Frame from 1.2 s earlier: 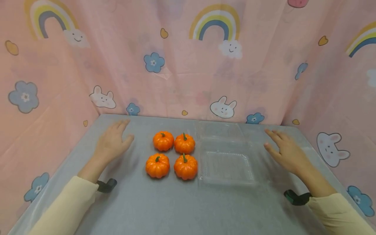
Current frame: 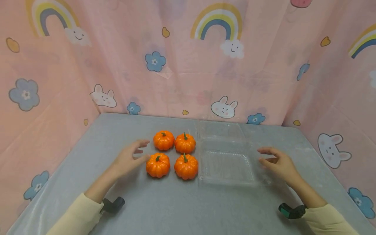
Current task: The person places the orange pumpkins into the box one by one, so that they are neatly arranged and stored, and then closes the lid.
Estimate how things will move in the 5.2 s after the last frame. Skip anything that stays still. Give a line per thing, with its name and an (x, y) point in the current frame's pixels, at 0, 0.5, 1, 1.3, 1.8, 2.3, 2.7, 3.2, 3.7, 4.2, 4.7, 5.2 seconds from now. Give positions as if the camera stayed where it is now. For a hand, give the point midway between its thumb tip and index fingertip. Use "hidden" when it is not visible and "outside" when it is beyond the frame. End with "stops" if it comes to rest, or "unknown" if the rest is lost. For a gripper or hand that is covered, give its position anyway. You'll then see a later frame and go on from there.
small orange pumpkin: (158, 165) (158, 165) (158, 165) (158, 165) (158, 166) (155, 160) (155, 152) (164, 147) (172, 145) (188, 145) (202, 148) (209, 148)
left hand: (156, 148) (160, 156) (162, 161) (163, 161) (162, 162) (159, 156) (159, 148) (168, 142) (177, 141) (191, 142) (206, 144) (213, 144)

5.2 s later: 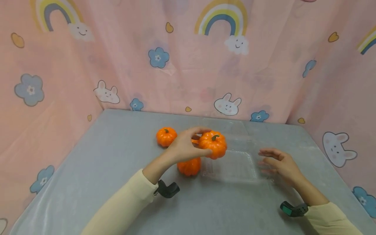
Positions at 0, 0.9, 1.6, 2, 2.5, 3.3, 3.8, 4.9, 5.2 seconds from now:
small orange pumpkin: (213, 145) (229, 150) (238, 159) (242, 162) (247, 166) stops
left hand: (217, 141) (234, 145) (242, 154) (246, 158) (251, 162) (252, 164) (252, 165) (253, 158) (248, 154)

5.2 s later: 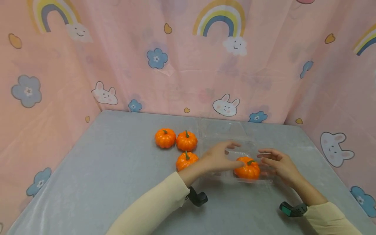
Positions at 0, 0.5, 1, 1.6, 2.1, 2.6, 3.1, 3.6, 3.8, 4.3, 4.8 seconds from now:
left hand: (247, 154) (235, 147) (218, 144) (197, 147) (190, 151) (190, 156) (190, 157) (190, 157) (190, 158) (188, 156) (187, 150)

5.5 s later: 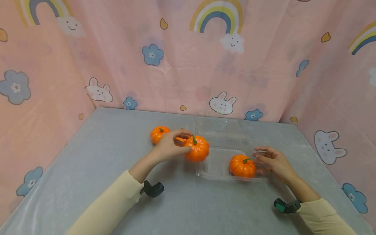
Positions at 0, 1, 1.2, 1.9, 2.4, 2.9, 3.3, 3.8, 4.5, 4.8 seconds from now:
small orange pumpkin: (196, 149) (216, 154) (218, 156) (219, 162) (219, 164) stops
left hand: (197, 142) (220, 147) (222, 150) (225, 155) (226, 158) (225, 158) (223, 157) (223, 147) (206, 136) (198, 133)

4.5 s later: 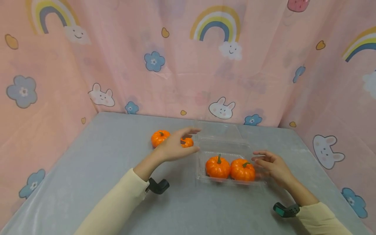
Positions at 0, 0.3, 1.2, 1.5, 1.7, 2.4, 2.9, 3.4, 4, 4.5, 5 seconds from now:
small orange pumpkin: (160, 139) (160, 139) (160, 139) (160, 139) (160, 139) (160, 139) (160, 139) (161, 139) (159, 138) (160, 132) (169, 128)
left hand: (205, 139) (197, 136) (175, 130) (170, 129) (167, 129) (166, 131) (166, 134) (166, 134) (162, 133) (163, 128) (172, 124)

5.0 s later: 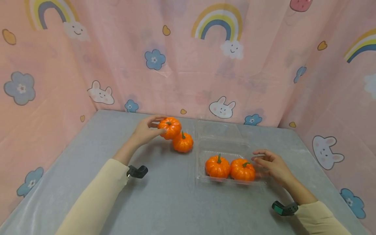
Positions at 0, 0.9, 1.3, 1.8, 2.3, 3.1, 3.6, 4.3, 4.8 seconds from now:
small orange pumpkin: (170, 128) (192, 125) (202, 127) (212, 130) (220, 133) (226, 137) (229, 139) (235, 144) (235, 147)
left hand: (172, 123) (195, 121) (205, 123) (215, 126) (224, 129) (230, 134) (234, 136) (240, 141) (241, 144)

